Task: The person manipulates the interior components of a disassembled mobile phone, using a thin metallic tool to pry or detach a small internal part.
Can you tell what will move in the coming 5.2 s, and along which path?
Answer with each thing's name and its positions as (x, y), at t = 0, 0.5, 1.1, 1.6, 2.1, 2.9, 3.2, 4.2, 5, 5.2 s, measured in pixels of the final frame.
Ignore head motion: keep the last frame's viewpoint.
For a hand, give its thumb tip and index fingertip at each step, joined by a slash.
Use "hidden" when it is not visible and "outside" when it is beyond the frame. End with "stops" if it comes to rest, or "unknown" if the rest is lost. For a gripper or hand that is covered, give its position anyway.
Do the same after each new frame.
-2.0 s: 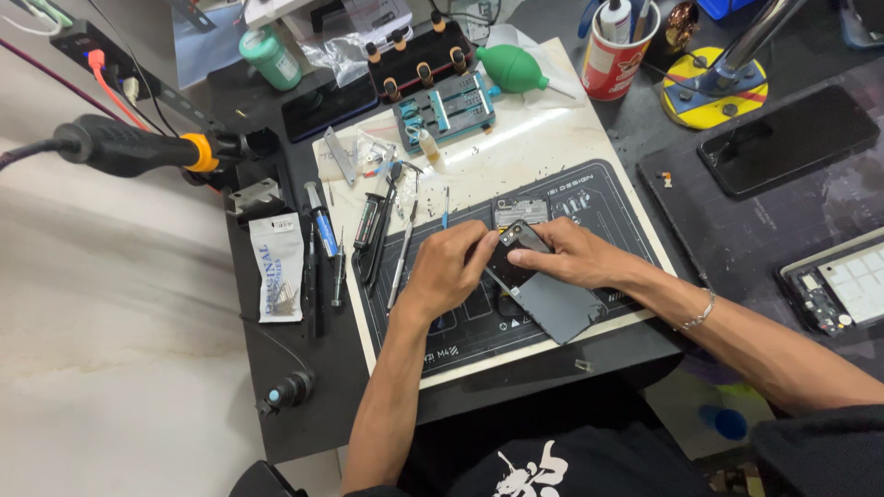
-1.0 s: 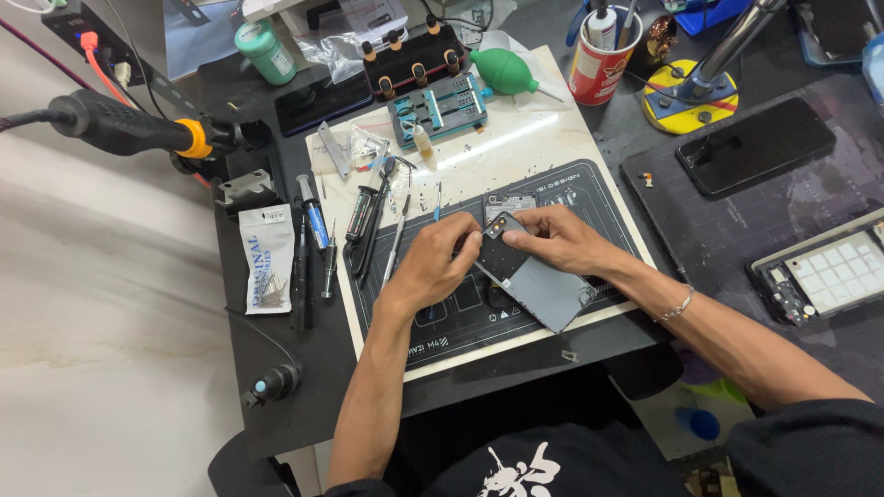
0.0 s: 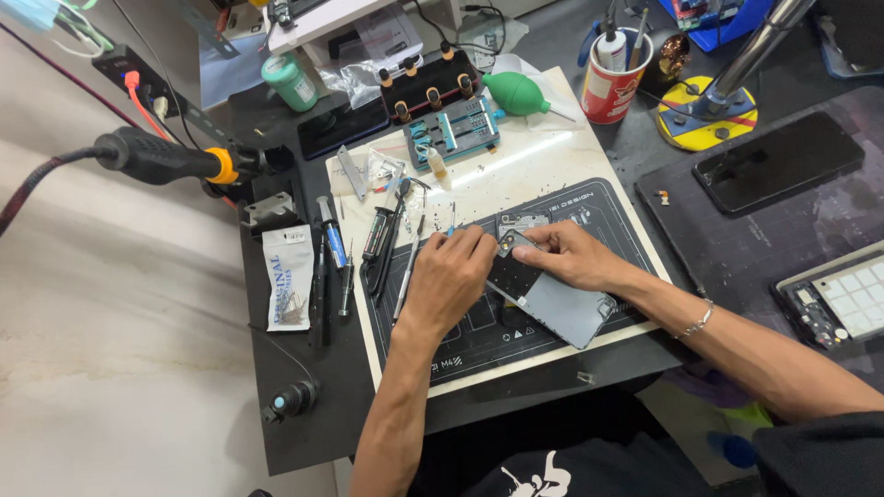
left hand: (490, 246)/(483, 253) (457, 228)/(449, 238) (484, 256)/(483, 250) (494, 250)/(485, 256) (494, 255)/(488, 253) (489, 258)/(484, 257) (493, 250)/(486, 257) (497, 247)/(492, 250) stops
right hand: (519, 254)/(515, 260) (519, 254)/(512, 258) (515, 260)/(513, 262) (515, 264)/(504, 259) (512, 263)/(516, 271) (509, 267)/(528, 275) (515, 267)/(503, 257) (512, 270)/(514, 275) (517, 272)/(519, 275) (516, 272)/(523, 277)

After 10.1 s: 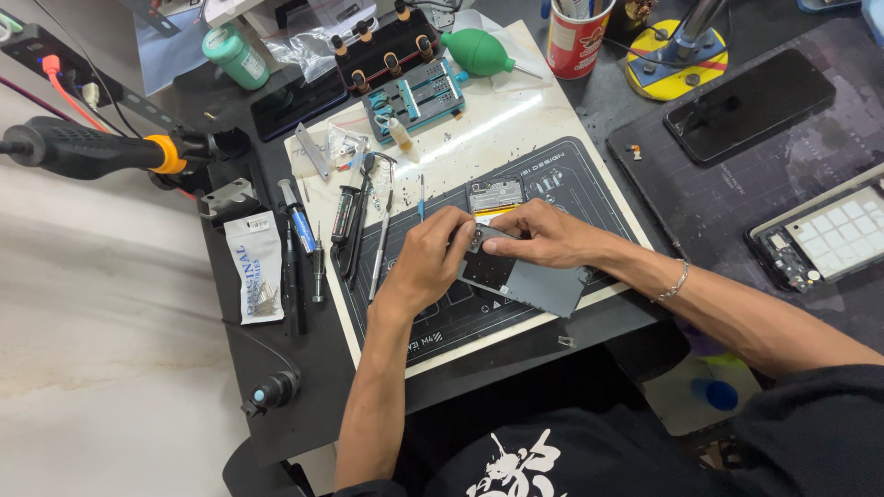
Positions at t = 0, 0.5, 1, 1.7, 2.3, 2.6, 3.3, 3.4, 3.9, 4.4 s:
left hand: (471, 225)/(469, 226) (476, 226)/(470, 227) (473, 235)/(472, 226) (471, 223)/(466, 223) (436, 220)/(429, 223) (466, 239)/(469, 230) (478, 241)/(473, 238) (477, 238)/(473, 234) (473, 229)/(469, 231) (470, 236)/(469, 234)
right hand: (489, 251)/(496, 252) (489, 255)/(515, 257) (488, 254)/(497, 256) (489, 250)/(496, 255) (490, 251)/(496, 252) (491, 254)/(488, 247) (496, 257)/(519, 264) (495, 258)/(493, 254) stops

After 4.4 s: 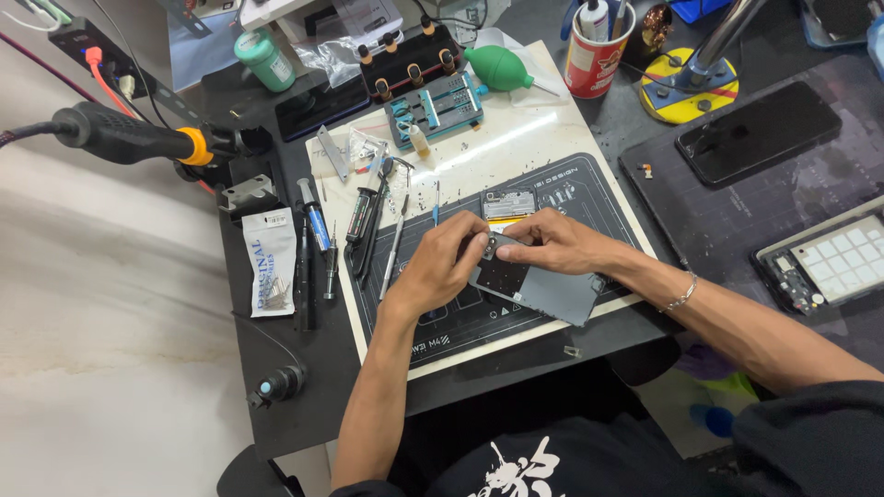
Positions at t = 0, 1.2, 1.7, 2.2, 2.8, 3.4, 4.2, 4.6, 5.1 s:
right hand: (501, 256)/(502, 254) (502, 255)/(510, 257) (505, 252)/(500, 245) (504, 255)/(505, 252) (505, 255)/(515, 258) (504, 257)/(510, 256) (503, 254)/(501, 248) (500, 260)/(525, 260) (501, 260)/(512, 264)

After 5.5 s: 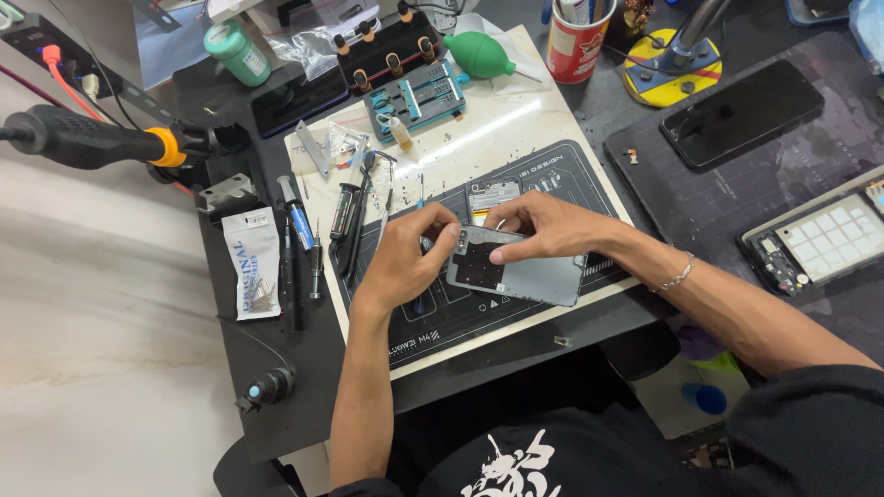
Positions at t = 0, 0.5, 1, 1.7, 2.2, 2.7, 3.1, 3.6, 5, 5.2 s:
grey phone back cover with black patch: (517, 266) (521, 264) (470, 180) (516, 177) stops
left hand: (456, 229)/(454, 229) (458, 241)/(457, 239) (405, 207)/(408, 205) (453, 227)/(454, 223) (454, 225)/(455, 223) (458, 219)/(459, 223) (452, 215)/(459, 218) (460, 217)/(461, 220) (452, 207)/(457, 212) (452, 205)/(458, 213)
right hand: (496, 262)/(485, 247) (501, 264)/(494, 251) (513, 211)/(500, 198) (487, 219)/(491, 210) (489, 219)/(491, 210) (493, 217)/(490, 207) (494, 214)/(492, 205) (495, 211)/(492, 199) (492, 211)/(490, 202) (493, 211)/(491, 207)

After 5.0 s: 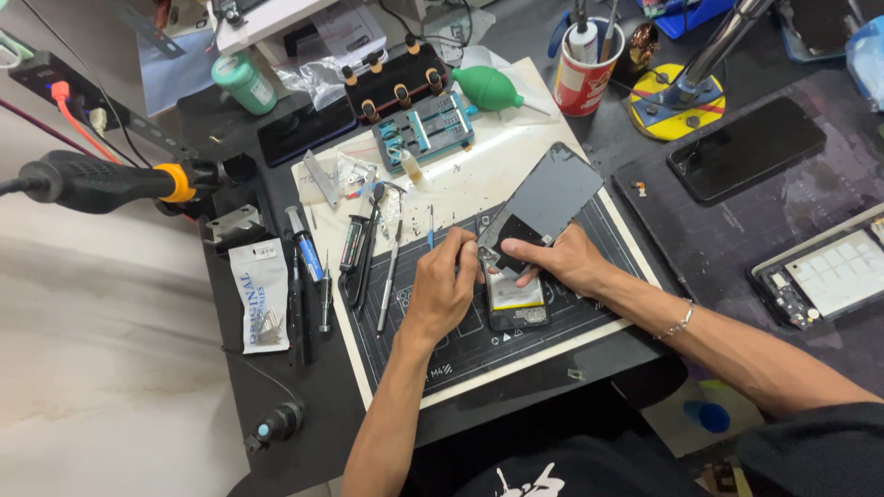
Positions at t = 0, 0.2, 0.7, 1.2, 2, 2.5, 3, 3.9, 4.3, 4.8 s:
grey phone back cover with black patch: (540, 211) (539, 212) (540, 207) (543, 210) (540, 200) (541, 197) (541, 190) (538, 194) stops
left hand: (471, 242)/(475, 246) (470, 240)/(475, 247) (472, 235)/(476, 250) (475, 243)/(476, 248) (480, 249)/(477, 248) (484, 245)/(482, 253) (488, 252)/(485, 245) (487, 255)/(484, 254) (485, 247)/(486, 250) (493, 249)/(491, 247)

